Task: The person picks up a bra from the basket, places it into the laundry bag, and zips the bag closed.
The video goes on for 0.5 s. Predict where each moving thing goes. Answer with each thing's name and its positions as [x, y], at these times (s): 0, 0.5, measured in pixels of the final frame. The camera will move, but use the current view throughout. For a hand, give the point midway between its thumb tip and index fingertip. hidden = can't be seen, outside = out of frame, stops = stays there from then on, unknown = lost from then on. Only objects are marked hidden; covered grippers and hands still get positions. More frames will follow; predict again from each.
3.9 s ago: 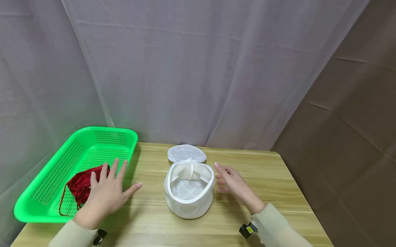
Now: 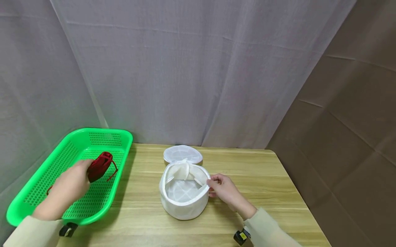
red bra: [99, 167] [111, 157]
left hand: [98, 171] [113, 160]

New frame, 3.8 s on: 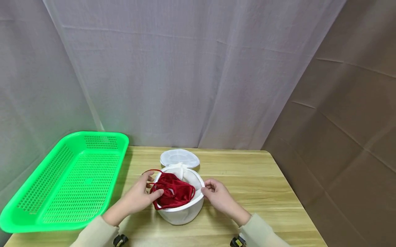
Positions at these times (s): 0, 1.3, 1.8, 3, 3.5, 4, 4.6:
left hand: [167, 180] [160, 173] [155, 166] [163, 177] [183, 178] [186, 186] [164, 169]

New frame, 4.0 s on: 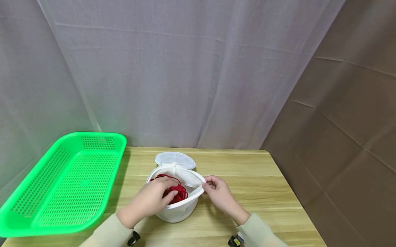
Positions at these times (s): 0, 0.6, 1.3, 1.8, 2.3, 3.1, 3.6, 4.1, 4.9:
left hand: [185, 188] [163, 171] [162, 180] [163, 173] [164, 158] [160, 163] [163, 166] [162, 161] [164, 159]

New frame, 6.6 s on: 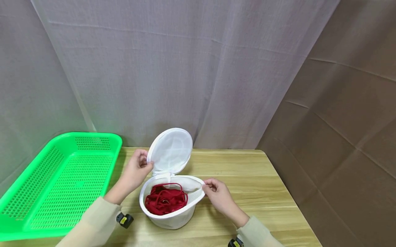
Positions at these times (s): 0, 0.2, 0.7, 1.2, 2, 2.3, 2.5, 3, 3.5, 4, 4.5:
white mesh laundry bag: [171, 199] [171, 200] [171, 200] [171, 200] [173, 200] [174, 201] [173, 203] [172, 204] [173, 206] [172, 212] [169, 215]
left hand: [159, 159] [158, 159] [155, 166] [158, 176] [164, 177] [169, 179] [172, 179] [171, 178] [174, 177] [180, 182] [179, 187]
right hand: [209, 185] [209, 185] [208, 184] [208, 183] [209, 184] [208, 183] [207, 184] [204, 187] [202, 184] [193, 184] [190, 185]

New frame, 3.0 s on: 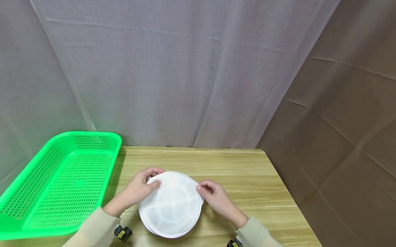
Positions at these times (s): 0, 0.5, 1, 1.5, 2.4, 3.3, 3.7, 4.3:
white mesh laundry bag: [171, 204] [172, 207] [171, 213] [168, 215] [169, 215] [165, 213] [165, 214] [164, 216]
left hand: [170, 178] [173, 177] [179, 182] [178, 187] [177, 183] [172, 180] [180, 179] [178, 184]
right hand: [203, 187] [201, 185] [193, 184] [189, 185] [193, 186] [195, 188] [193, 184] [191, 186]

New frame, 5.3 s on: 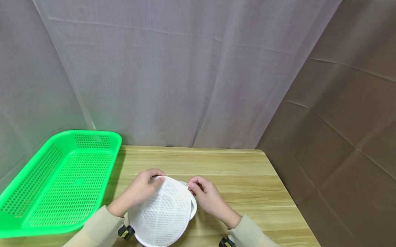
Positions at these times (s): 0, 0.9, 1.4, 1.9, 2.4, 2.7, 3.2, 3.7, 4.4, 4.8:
white mesh laundry bag: [161, 212] [171, 209] [166, 214] [164, 214] [162, 211] [160, 210] stops
left hand: [172, 177] [176, 176] [179, 182] [175, 181] [170, 178] [167, 177] [170, 174] [176, 180] [171, 178] [171, 177]

